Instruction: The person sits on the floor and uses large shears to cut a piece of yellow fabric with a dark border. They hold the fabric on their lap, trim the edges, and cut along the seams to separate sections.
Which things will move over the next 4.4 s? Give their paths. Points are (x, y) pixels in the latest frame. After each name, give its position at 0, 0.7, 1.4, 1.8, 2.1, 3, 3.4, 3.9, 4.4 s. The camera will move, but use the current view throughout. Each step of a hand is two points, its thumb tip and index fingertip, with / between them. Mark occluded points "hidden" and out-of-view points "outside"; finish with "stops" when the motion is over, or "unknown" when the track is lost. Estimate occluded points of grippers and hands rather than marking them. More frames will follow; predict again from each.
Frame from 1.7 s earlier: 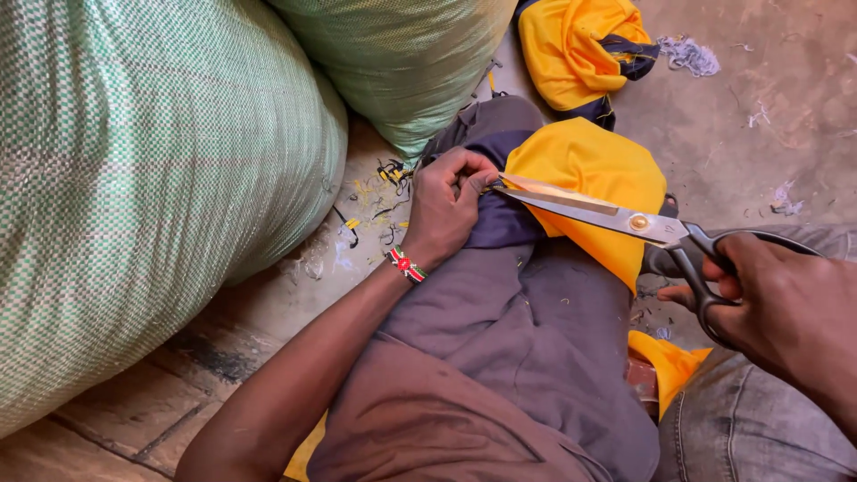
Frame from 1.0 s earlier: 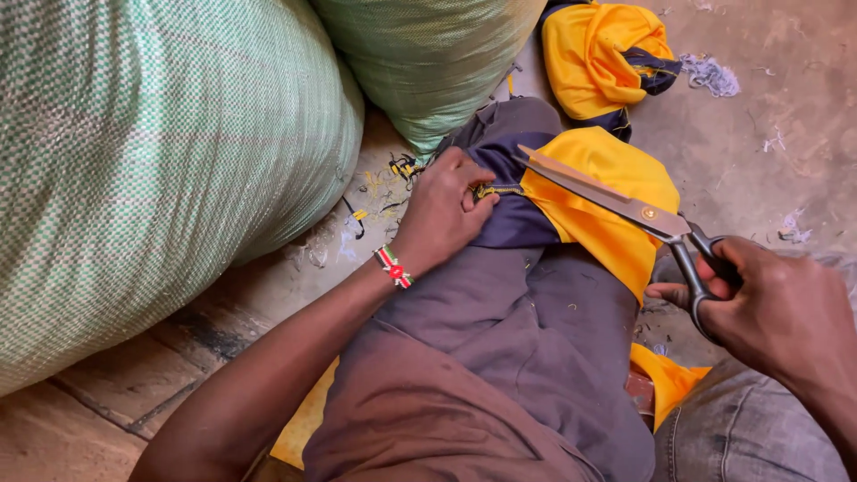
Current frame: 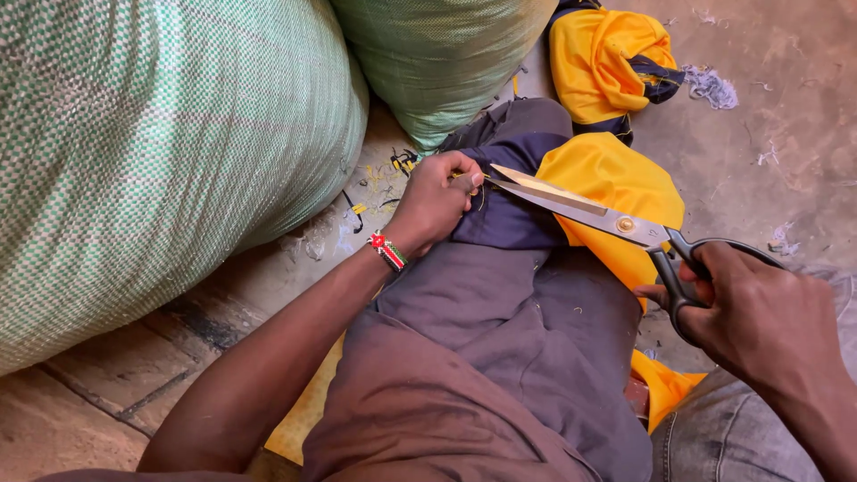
large shears with black handles: (625, 225) (605, 216) (614, 209) (630, 225) (633, 229) (622, 237) (606, 236) (640, 233) (625, 243)
right hand: (666, 294)/(719, 292) (671, 267)/(694, 255) (667, 273)/(695, 264) (661, 296)/(723, 306) (671, 294)/(730, 310) (640, 326)/(715, 318) (675, 307)/(700, 297) (653, 315)/(728, 315) (651, 318)/(720, 310)

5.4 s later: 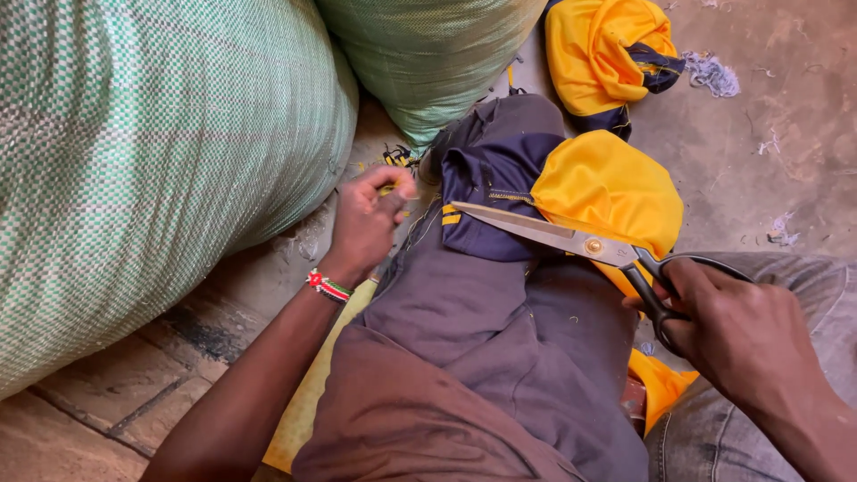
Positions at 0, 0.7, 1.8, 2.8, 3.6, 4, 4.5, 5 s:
large shears with black handles: (595, 246) (531, 155) (619, 244) (635, 266) (615, 246) (553, 167) (584, 140) (615, 109)
yellow and navy garment: (569, 198) (585, 187) (583, 193) (584, 204) (588, 205) (599, 198) (624, 184) (597, 196)
left hand: (408, 194)/(411, 194) (482, 201)/(480, 187) (474, 201)/(478, 194) (485, 206)/(486, 205) (447, 184)/(450, 168) (524, 248)/(514, 247) (523, 190)/(555, 158) (536, 166)/(553, 173)
right hand: (670, 321)/(688, 303) (521, 239)/(552, 235) (699, 314)/(720, 300) (671, 335)/(735, 358) (655, 317)/(692, 326) (525, 256)/(551, 250) (545, 237)/(570, 232) (582, 189)/(598, 181)

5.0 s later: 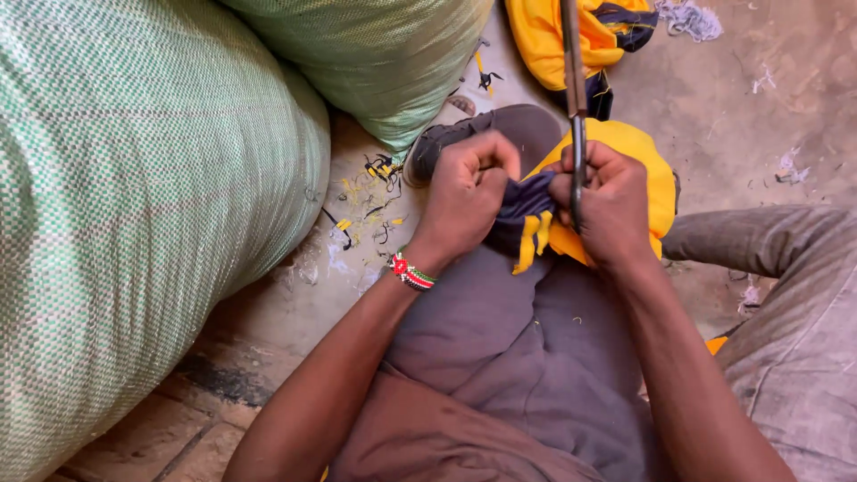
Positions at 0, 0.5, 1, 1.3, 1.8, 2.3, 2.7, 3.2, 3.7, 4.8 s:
large shears with black handles: (576, 96) (572, 98) (569, 100) (565, 93) (554, 95) (553, 94) (542, 94) (544, 99) (630, 207) (639, 206)
yellow and navy garment: (569, 194) (604, 182) (613, 184) (597, 185) (605, 188) (596, 181) (584, 181) (572, 196) (559, 221) (559, 222)
left hand: (499, 175)/(517, 181) (516, 200)/(516, 189) (518, 192)/(516, 190) (480, 167)/(484, 168) (544, 185)/(538, 144) (407, 103)/(404, 127) (492, 185)/(494, 161) (478, 195)/(475, 189) (457, 179)/(459, 183) (451, 177)/(454, 181)
right hand: (555, 185)/(571, 174) (549, 172)/(561, 159) (547, 173)/(557, 161) (543, 171)/(553, 158) (535, 171)/(543, 159) (530, 172)/(542, 162) (525, 173)/(537, 160) (527, 180)/(541, 171) (659, 301)/(730, 283) (670, 309)/(758, 296)

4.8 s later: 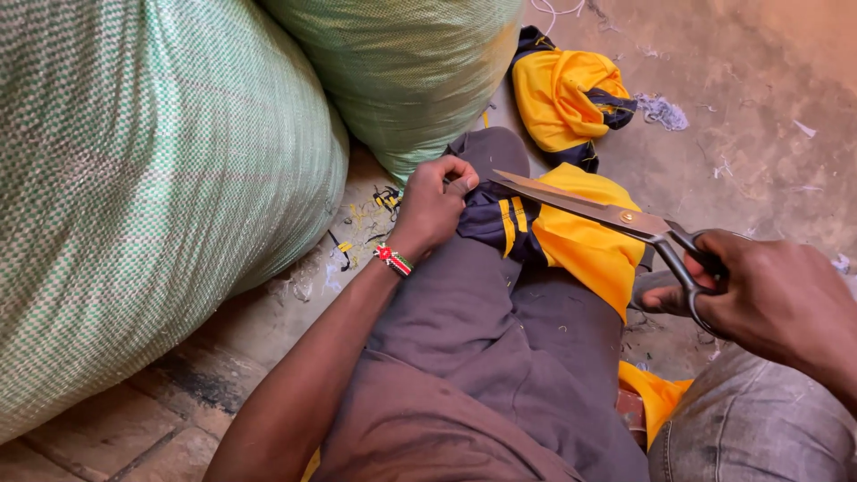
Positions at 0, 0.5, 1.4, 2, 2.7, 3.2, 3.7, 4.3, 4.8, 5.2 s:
large shears with black handles: (627, 218) (596, 218) (632, 137) (624, 167) (602, 176) (614, 173) (590, 237) (568, 268) (551, 273) (575, 254)
yellow and navy garment: (560, 228) (558, 223) (580, 202) (569, 156) (534, 188) (538, 190) (563, 186) (569, 199) (551, 202) (556, 193)
left hand: (469, 184)/(471, 188) (474, 182)/(478, 186) (537, 182)/(543, 215) (488, 108)/(500, 129) (448, 178)/(448, 173) (454, 184)/(454, 179) (509, 219)/(494, 146) (496, 237)/(491, 152) (485, 246)/(469, 176) (525, 237)/(527, 199)
right hand: (652, 305)/(723, 295) (665, 302)/(705, 295) (569, 227)/(612, 219) (583, 250)/(592, 232) (576, 235)/(600, 241) (591, 233)/(615, 238) (584, 322)/(625, 309) (562, 364)/(602, 344) (550, 365)/(586, 346) (554, 347)/(605, 318)

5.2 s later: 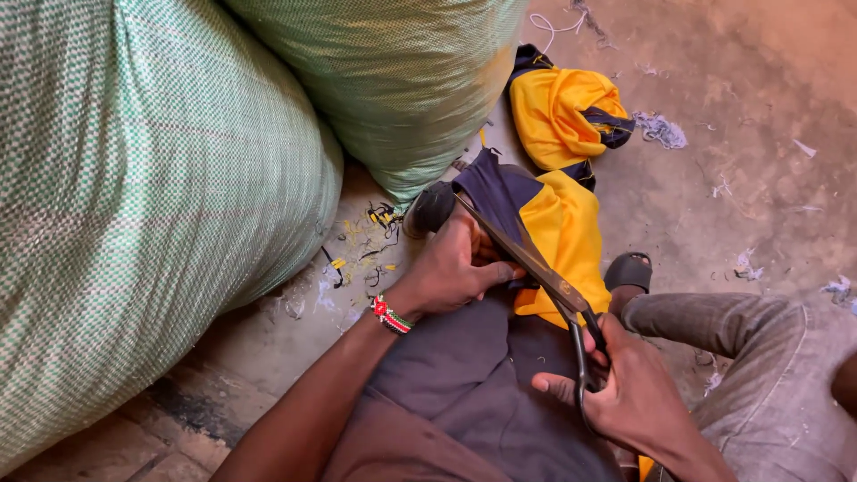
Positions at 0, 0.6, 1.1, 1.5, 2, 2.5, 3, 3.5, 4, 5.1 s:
large shears with black handles: (565, 292) (577, 289) (574, 285) (575, 283) (581, 306) (581, 314) (593, 324) (582, 306) (577, 297) (582, 306)
left hand: (513, 277)/(518, 238) (524, 246)/(524, 207) (530, 258)/(534, 208) (534, 252)/(532, 204) (528, 231)/(530, 202) (509, 230)/(510, 191) (512, 246)/(512, 202) (530, 272)/(538, 238) (526, 256)/(538, 217) (508, 264)/(525, 242)
right hand: (539, 388)/(592, 360) (556, 373)/(602, 374) (546, 378)/(605, 360) (559, 362)/(595, 367) (567, 387)/(600, 384) (564, 399)/(607, 400) (569, 409)/(609, 400) (556, 394)/(607, 382) (562, 378)/(606, 383) (559, 393)/(618, 379)

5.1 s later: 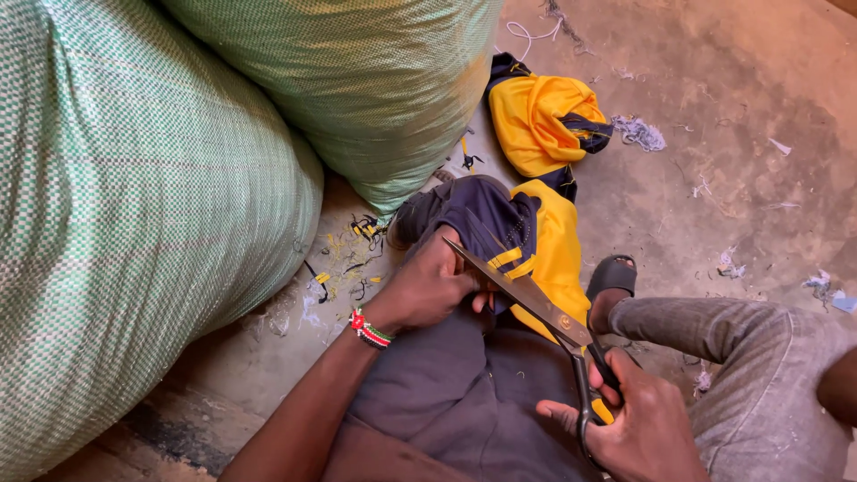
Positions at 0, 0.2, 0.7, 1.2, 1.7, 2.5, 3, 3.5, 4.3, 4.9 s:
large shears with black handles: (564, 323) (564, 321) (567, 322) (559, 328) (556, 326) (633, 241) hidden hidden (656, 303) (667, 347)
yellow and navy garment: (529, 244) (529, 243) (529, 246) (531, 249) (534, 254) (549, 270) (697, 287) (608, 288) (527, 281) (523, 278)
left hand: (481, 288)/(496, 265) (482, 288)/(503, 270) (496, 277)/(500, 248) (505, 299)/(509, 263) (510, 312)/(513, 260) (554, 396)/(562, 348) (535, 217)/(562, 201) (443, 223)/(461, 202) (547, 347)/(554, 335) (541, 297)/(550, 305)
right hand: (543, 415)/(602, 397) (540, 418)/(603, 400) (560, 405)/(593, 412) (537, 418)/(593, 413) (537, 417)/(590, 416) (601, 306)/(605, 302) unknown

